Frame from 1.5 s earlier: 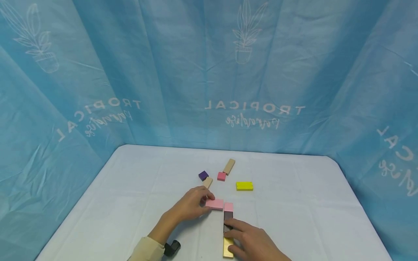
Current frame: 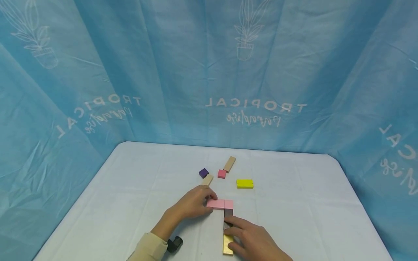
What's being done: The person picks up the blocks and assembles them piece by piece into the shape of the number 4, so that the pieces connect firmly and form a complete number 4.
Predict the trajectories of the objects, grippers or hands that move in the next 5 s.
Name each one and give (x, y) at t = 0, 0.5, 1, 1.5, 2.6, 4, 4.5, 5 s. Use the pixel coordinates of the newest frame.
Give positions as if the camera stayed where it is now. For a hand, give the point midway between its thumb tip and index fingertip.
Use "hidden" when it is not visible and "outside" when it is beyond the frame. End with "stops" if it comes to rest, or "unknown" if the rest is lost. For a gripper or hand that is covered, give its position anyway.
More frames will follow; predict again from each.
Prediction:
left hand: (210, 204) (216, 204) (219, 212) (220, 220) (222, 222) stops

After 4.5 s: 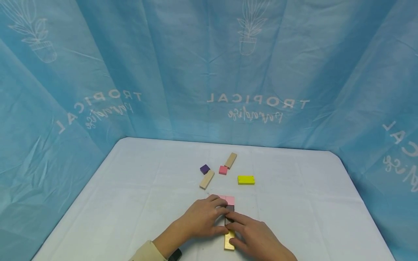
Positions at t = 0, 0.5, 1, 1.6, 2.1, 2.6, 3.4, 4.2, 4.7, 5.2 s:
right hand: (222, 235) (229, 227) (229, 228) (231, 224) (238, 213) (246, 200) (246, 187) (244, 182) stops

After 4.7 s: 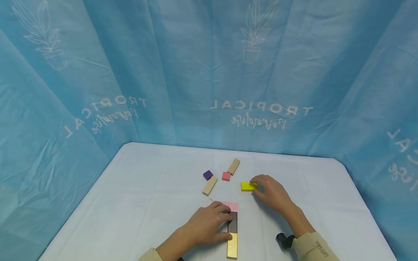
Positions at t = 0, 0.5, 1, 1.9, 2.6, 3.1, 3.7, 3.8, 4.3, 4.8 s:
bright yellow rectangular block: (250, 186) (249, 186) (250, 186) (248, 192) (247, 197) (247, 201) (247, 205) stops
right hand: (246, 187) (247, 187) (246, 187) (246, 193) (244, 198) (244, 202) (244, 206) (245, 207) stops

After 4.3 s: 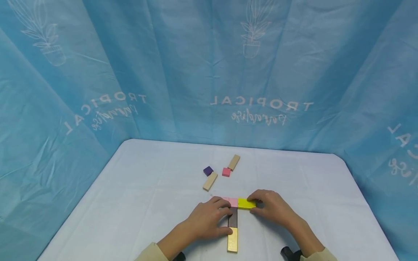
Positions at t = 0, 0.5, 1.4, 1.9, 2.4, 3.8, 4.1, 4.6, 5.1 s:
right hand: (244, 205) (243, 205) (241, 203) (245, 191) (242, 183) (238, 168) (236, 166) (233, 165) (229, 166)

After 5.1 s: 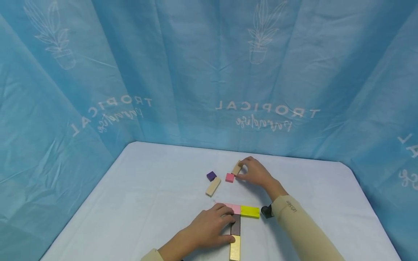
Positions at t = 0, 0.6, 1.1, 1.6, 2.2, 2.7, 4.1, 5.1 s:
plain wooden rectangular block: (238, 168) (238, 168) (240, 169) (241, 171) (239, 176) (238, 180) (236, 192) (236, 194)
right hand: (233, 171) (233, 170) (235, 171) (235, 174) (235, 179) (233, 184) (232, 195) (231, 196)

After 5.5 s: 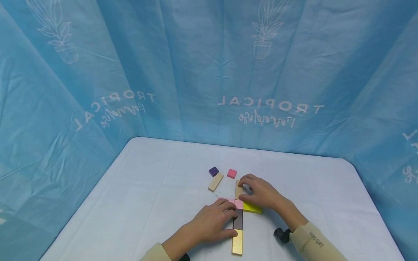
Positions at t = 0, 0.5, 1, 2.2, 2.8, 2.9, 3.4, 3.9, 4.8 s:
right hand: (233, 192) (233, 192) (233, 190) (234, 198) (229, 214) stops

